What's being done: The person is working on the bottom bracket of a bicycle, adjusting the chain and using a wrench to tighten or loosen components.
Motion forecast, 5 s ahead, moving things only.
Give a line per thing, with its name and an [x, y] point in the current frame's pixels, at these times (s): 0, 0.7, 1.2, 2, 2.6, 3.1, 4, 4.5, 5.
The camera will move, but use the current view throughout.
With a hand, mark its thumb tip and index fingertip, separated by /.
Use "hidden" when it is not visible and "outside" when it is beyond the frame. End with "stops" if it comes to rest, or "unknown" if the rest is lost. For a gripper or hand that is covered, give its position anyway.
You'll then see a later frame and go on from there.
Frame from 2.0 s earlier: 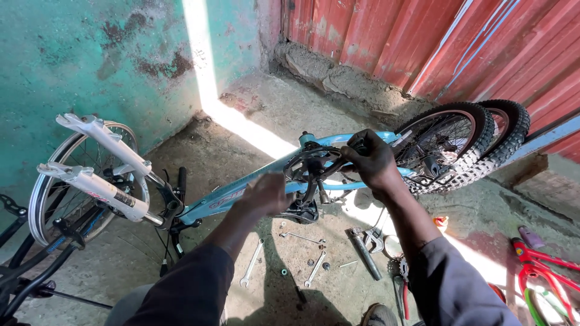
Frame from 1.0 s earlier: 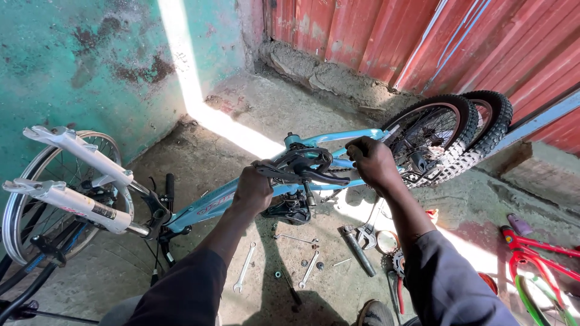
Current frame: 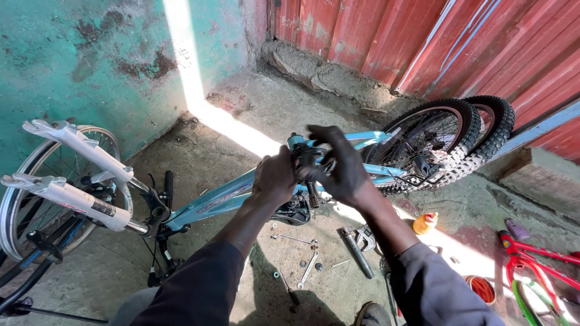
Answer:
crank puller wrench with black handle: [317, 176] [322, 173] [332, 174] [332, 181] [328, 186] [324, 175] [325, 178] [321, 182] [325, 187]
left hand: [304, 169]/[292, 161] [282, 174]/[282, 167] [285, 163]/[285, 155] [278, 203]/[258, 195] [275, 189]/[267, 189] [283, 178]/[260, 177] [281, 187]/[263, 190] [280, 185]/[265, 187] [265, 194]/[259, 184]
right hand: [299, 167]/[310, 129] [327, 154]/[331, 145] [341, 168]/[348, 168] [344, 174]/[346, 172] [328, 185]/[330, 182] [323, 168]/[329, 169] [323, 177]/[338, 170] [325, 175]/[339, 173] [319, 197]/[322, 173]

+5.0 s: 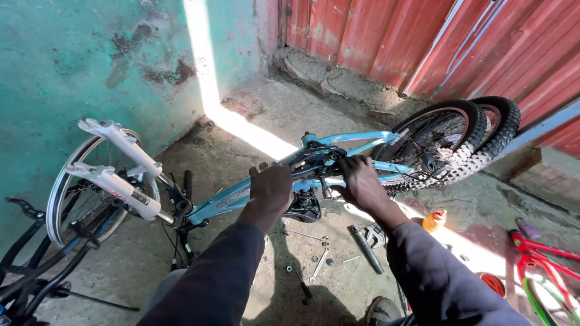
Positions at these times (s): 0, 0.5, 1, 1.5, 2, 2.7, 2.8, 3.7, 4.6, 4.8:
crank puller wrench with black handle: [339, 180] [332, 188] [329, 191] [316, 188] [321, 181] [323, 188] [324, 190] [327, 193] [325, 192] [327, 178]
left hand: [285, 187]/[280, 178] [282, 179]/[287, 172] [282, 183]/[283, 178] [268, 170]/[272, 176] [269, 168]/[273, 173] [275, 174]/[275, 174] [275, 174]/[275, 174] [272, 159]/[276, 172] [263, 149]/[278, 173] [270, 148]/[282, 173]
right hand: [334, 190]/[337, 168] [312, 203]/[329, 183] [318, 196]/[328, 193] [311, 195]/[291, 178] [372, 190]/[331, 182] [320, 182]/[321, 191] [315, 185]/[320, 191] [342, 190]/[336, 194] [345, 197]/[329, 207] [342, 199]/[334, 205]

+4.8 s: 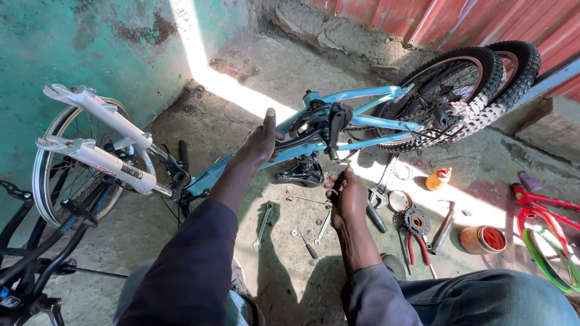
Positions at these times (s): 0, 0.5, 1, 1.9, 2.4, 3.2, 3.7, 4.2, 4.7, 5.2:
crank puller wrench with black handle: [334, 142] [327, 154] [334, 155] [335, 157] [336, 159] [332, 156] [334, 155] [332, 153] stops
left hand: [269, 111]/[284, 139] [264, 113]/[281, 139] [250, 106]/[277, 135] [265, 114]/[278, 137] [257, 112]/[277, 137] [272, 117]/[279, 140] [274, 118]/[281, 140] [285, 142]/[284, 150] [290, 151]/[282, 153] [287, 153]/[285, 154]
right hand: [352, 165]/[343, 172] [329, 145]/[330, 151] [347, 156]/[329, 159] [321, 153]/[340, 147] [349, 161]/[333, 163] [334, 152]/[341, 154] [332, 153]/[329, 159] [360, 172]/[344, 174] [320, 148]/[332, 153] [320, 156]/[327, 149]

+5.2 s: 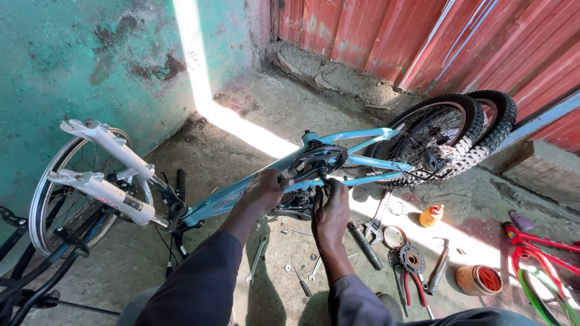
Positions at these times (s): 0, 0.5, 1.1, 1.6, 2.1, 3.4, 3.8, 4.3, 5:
left hand: [287, 184]/[284, 185] [271, 182]/[277, 180] [271, 182]/[278, 181] [275, 182]/[276, 176] [267, 184]/[275, 180] [270, 187]/[274, 180] stops
right hand: [318, 189]/[325, 183] [341, 204]/[322, 216] [319, 173]/[321, 182] [351, 185]/[321, 195] [325, 175]/[331, 181] [324, 176]/[330, 183] [351, 180]/[320, 191] [342, 208]/[337, 210] [334, 200]/[317, 205]

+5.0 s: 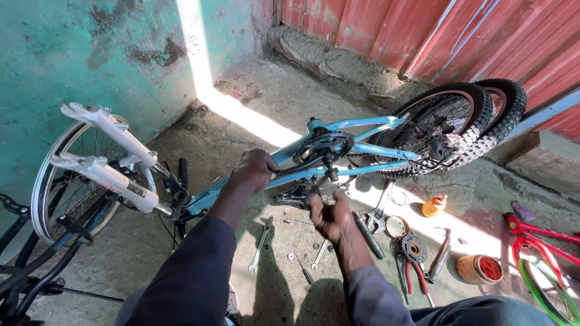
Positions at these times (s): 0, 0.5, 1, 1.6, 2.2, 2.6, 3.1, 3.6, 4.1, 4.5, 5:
light blue bicycle frame with white fork: [259, 168] [259, 168] [259, 168] [259, 168] [267, 163] [266, 164] [262, 166] [263, 170] [270, 168] stops
crank puller wrench with black handle: [325, 179] [337, 175] [333, 173] [351, 165] [348, 176] [329, 180] [328, 179] [350, 165] [352, 162] [350, 165] [349, 170]
left hand: [275, 175]/[277, 167] [273, 174]/[277, 167] [273, 175]/[277, 168] [296, 174]/[287, 173] [312, 169]/[295, 175] [314, 170]/[301, 182] [309, 171]/[300, 184] [304, 154]/[291, 156] [304, 151]/[298, 155] [310, 152]/[299, 160] [313, 161]/[293, 169]
right hand: [337, 188]/[320, 194] [356, 173]/[355, 175] [333, 181]/[331, 183] [358, 163]/[363, 157] [341, 179]/[354, 171] [327, 182]/[315, 190] [324, 175]/[315, 185] [348, 163]/[362, 161] [349, 162]/[361, 168] [360, 152]/[358, 143] [345, 174]/[359, 170]

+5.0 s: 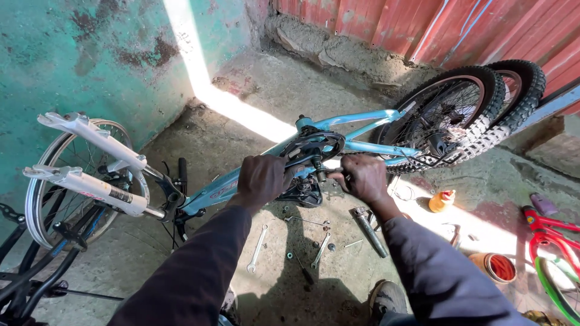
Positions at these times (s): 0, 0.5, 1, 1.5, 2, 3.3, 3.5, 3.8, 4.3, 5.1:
light blue bicycle frame with white fork: [254, 168] [249, 163] [244, 170] [237, 171] [249, 168] [251, 167] [251, 167] [249, 167] [240, 169] [241, 171]
black crankset with chainrings: [314, 149] [308, 145] [308, 150] [306, 149] [313, 150] [318, 148] [313, 140] [315, 140] [312, 140] [313, 134]
crank puller wrench with black handle: [336, 172] [312, 175] [333, 172] [325, 167] [315, 176] [316, 170] [316, 163] [315, 163] [310, 163] [326, 166]
left hand: [295, 165]/[275, 173] [296, 166]/[287, 182] [287, 164]/[273, 162] [278, 165]/[272, 159] [295, 181]/[289, 189] [304, 164]/[286, 178] [303, 158]/[285, 172] [303, 155]/[279, 165] [291, 158]/[278, 167] [314, 137]/[311, 131]
right hand: [331, 177]/[348, 171] [304, 175]/[294, 188] [327, 177]/[336, 176] [319, 163]/[337, 158] [311, 179]/[294, 195] [312, 160]/[289, 164] [312, 158]/[290, 158] [311, 152]/[288, 155] [301, 152]/[286, 161] [320, 172]/[322, 172]

